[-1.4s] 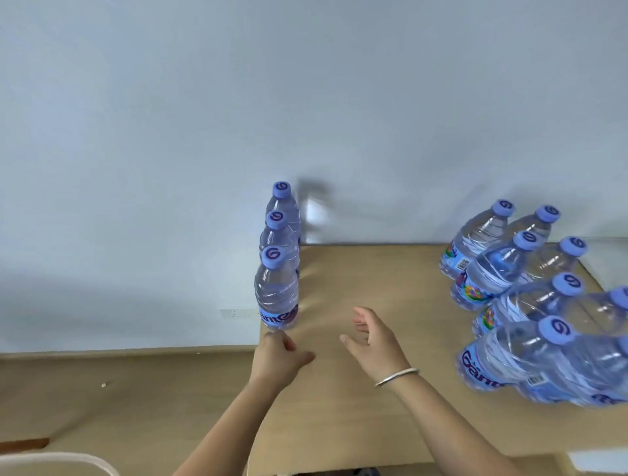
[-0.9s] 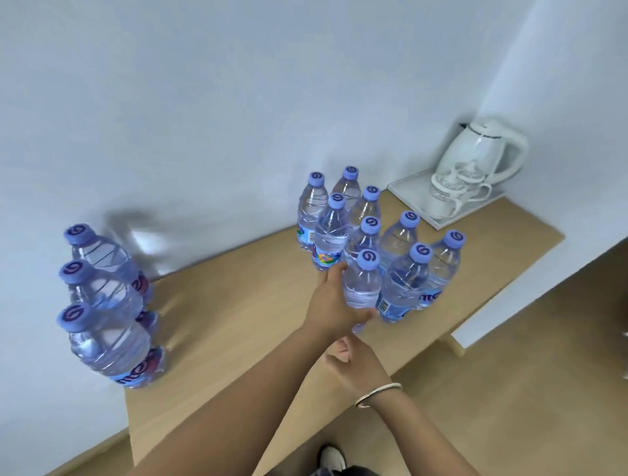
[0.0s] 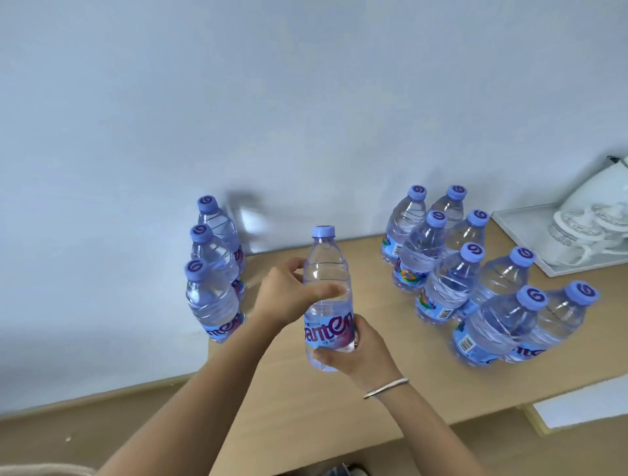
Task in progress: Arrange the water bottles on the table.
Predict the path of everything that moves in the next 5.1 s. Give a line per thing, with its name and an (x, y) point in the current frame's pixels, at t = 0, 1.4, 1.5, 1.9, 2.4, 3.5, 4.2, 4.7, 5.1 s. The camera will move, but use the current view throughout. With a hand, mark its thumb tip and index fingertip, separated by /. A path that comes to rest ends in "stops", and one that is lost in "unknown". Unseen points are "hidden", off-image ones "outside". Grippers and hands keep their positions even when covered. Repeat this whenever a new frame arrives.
clear water bottle with blue cap: (328, 299) (209, 351) (211, 345) (215, 344) (211, 348) stops
clear water bottle with blue cap: (450, 285) (450, 285) (450, 285) (450, 285) (450, 285) (359, 258) (313, 252) (297, 262) (279, 259)
left hand: (341, 290)/(323, 274) (225, 364)/(196, 329) (227, 357)/(196, 324) (202, 373)/(182, 362) (344, 343)/(338, 330) (364, 342)/(365, 304) (335, 316)/(316, 289) (303, 317)/(280, 295) (291, 306)/(289, 293)
right hand: (314, 356)/(330, 327) (214, 400)/(221, 356) (213, 394)/(221, 352) (214, 387)/(221, 349) (387, 308)/(402, 289) (372, 222)/(359, 198) (290, 220)/(295, 217) (280, 247)/(292, 234) (265, 253)/(274, 234)

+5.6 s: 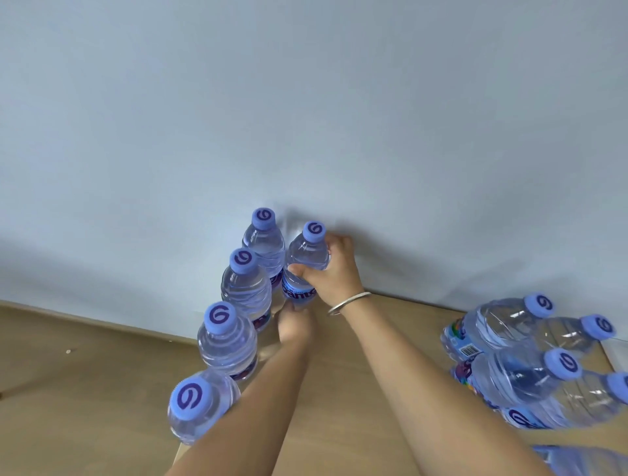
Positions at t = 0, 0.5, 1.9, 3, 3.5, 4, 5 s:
clear water bottle with blue cap: (512, 378) (512, 378) (418, 379) (299, 315) (297, 303) (295, 305) (299, 298)
clear water bottle with blue cap: (494, 327) (494, 327) (494, 327) (494, 327) (494, 327) (494, 327) (458, 349)
left hand: (301, 305)/(301, 299) (336, 329)/(312, 308) outside/(366, 389) (319, 383)/(289, 335) (311, 364)/(284, 331) (323, 381)/(297, 353) (423, 418)/(394, 334)
right hand: (291, 268)/(309, 245) (353, 283)/(384, 261) (426, 350)/(443, 318) (284, 317)/(305, 283) (280, 308)/(302, 272) (287, 314)/(308, 276) (483, 328)/(504, 302)

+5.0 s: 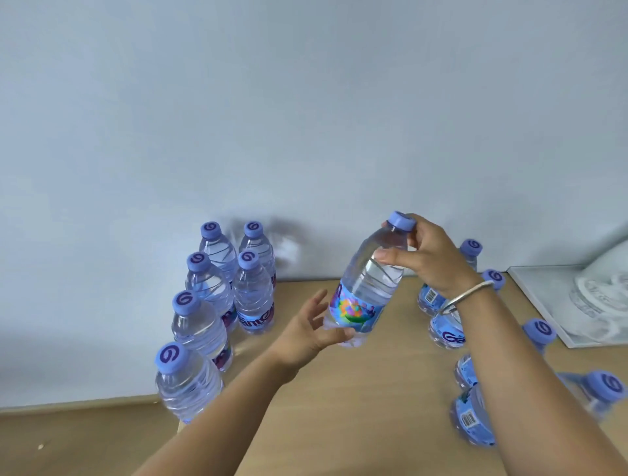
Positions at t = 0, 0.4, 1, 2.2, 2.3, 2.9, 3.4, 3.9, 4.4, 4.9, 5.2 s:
clear water bottle with blue cap: (368, 280) (330, 280) (286, 318) (244, 327) (249, 324) stops
clear water bottle with blue cap: (459, 319) (459, 319) (459, 319) (459, 319) (459, 319) (466, 311) (402, 311) (320, 334) (295, 344) (266, 374) (248, 381)
left hand: (356, 336)/(332, 291) (343, 343)/(302, 303) (314, 377)/(286, 358) (285, 380)/(251, 355) (282, 382)/(254, 361) (345, 376)/(326, 348) (373, 375)/(347, 319) (332, 407)/(292, 357) (310, 415)/(279, 364) (272, 426)/(255, 401) (268, 444)/(249, 415)
right hand: (372, 254)/(381, 234) (311, 263)/(341, 243) (263, 316)/(280, 281) (237, 347)/(243, 289) (241, 354)/(254, 278) (459, 272)/(492, 280) (405, 278)/(407, 274) (309, 307)/(333, 288) (282, 324)/(289, 325) (255, 386)/(254, 341) (247, 394)/(236, 349)

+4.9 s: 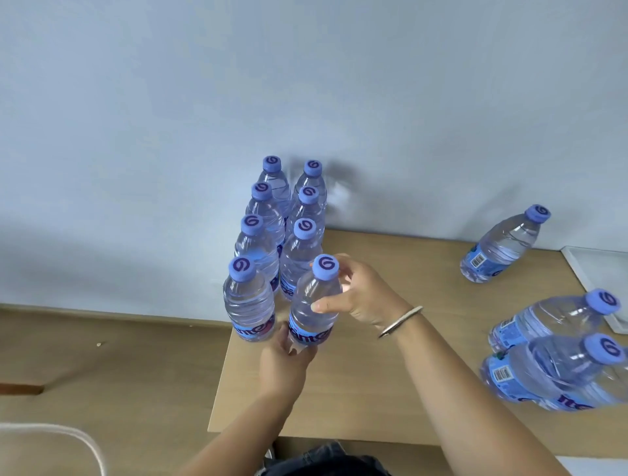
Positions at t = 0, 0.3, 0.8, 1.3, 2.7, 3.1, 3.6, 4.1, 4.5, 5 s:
clear water bottle with blue cap: (315, 302) (299, 305) (298, 299) stops
clear water bottle with blue cap: (503, 244) (503, 244) (503, 244) (503, 244) (429, 233) (424, 249) (398, 251) (361, 235) (351, 208) (344, 204)
left hand: (316, 347)/(304, 323) (309, 362)/(291, 338) (308, 353)/(298, 328) (356, 348)/(343, 337) (388, 259)/(413, 269) (428, 291)/(429, 294) (402, 291)/(392, 286) (366, 297)/(352, 268) (364, 264)/(336, 244) (366, 252)/(334, 238)
right hand: (310, 307)/(310, 270) (301, 314)/(291, 275) (297, 306)/(292, 265) (336, 284)/(346, 256) (432, 192)/(435, 193) (423, 223)/(398, 197) (389, 220)/(389, 212) (354, 235)/(361, 214) (344, 212)/(350, 195) (335, 208)/(355, 187)

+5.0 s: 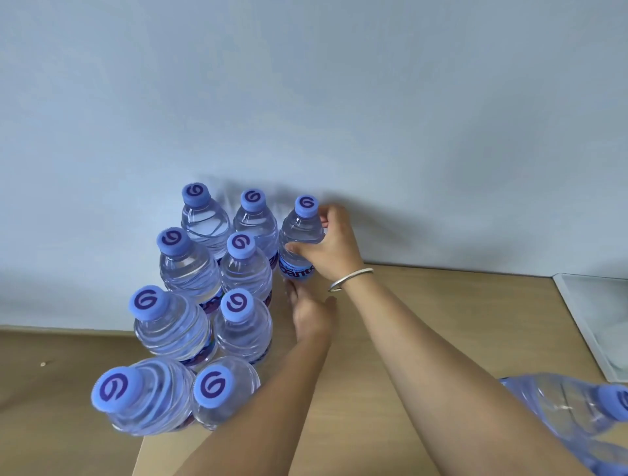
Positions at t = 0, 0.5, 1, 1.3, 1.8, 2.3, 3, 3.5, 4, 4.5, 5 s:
clear water bottle with blue cap: (564, 402) (564, 402) (546, 411) (567, 399) (438, 389) (381, 409) (354, 376) (299, 310) (295, 281) stops
left hand: (329, 294)/(292, 273) (371, 350)/(350, 311) (440, 415)/(426, 365) (444, 377)/(431, 357) (378, 449)/(378, 375) outside/(343, 404) (341, 453)/(329, 391) (331, 386)/(303, 340) (322, 341)/(294, 305) (344, 355)/(314, 320) (453, 457)/(432, 394)
right hand: (287, 245)/(313, 218) (437, 281)/(463, 265) (559, 378)/(616, 417) (601, 366)/outside (521, 322)/(535, 314) (430, 368)/(411, 334) (346, 341)/(362, 287) (284, 319)/(307, 271) (284, 289)/(303, 244) (327, 308)/(364, 268) (607, 474)/outside

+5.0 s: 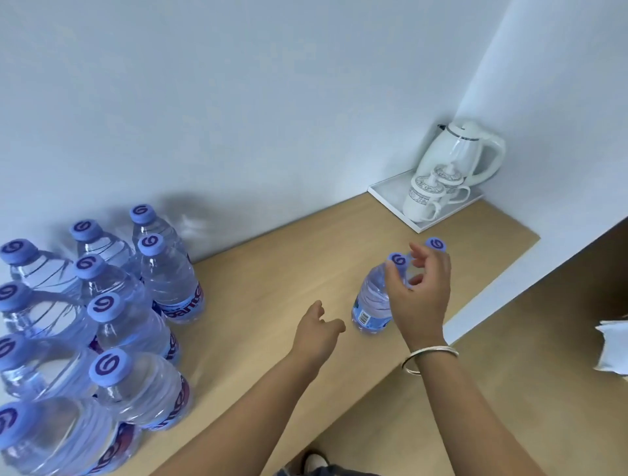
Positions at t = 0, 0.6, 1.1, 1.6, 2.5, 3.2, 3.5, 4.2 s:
clear water bottle with blue cap: (377, 296) (363, 285) (306, 281) (242, 295) (184, 317) (189, 313) stops
clear water bottle with blue cap: (429, 260) (429, 260) (429, 260) (429, 260) (429, 260) (429, 260) (429, 260) (415, 278)
left hand: (339, 321)/(317, 297) (358, 344)/(332, 292) (323, 364)/(323, 324) (267, 380)/(270, 335) (246, 358)/(216, 340) (260, 340)/(239, 334) (314, 310)/(281, 298) (396, 305)/(364, 288)
right hand: (388, 261)/(406, 243) (361, 235)/(382, 241) (278, 219)/(292, 212) (222, 231)/(227, 229) (177, 327)/(172, 292) (182, 324)/(194, 269) (281, 258)/(294, 224) (395, 263)/(418, 257)

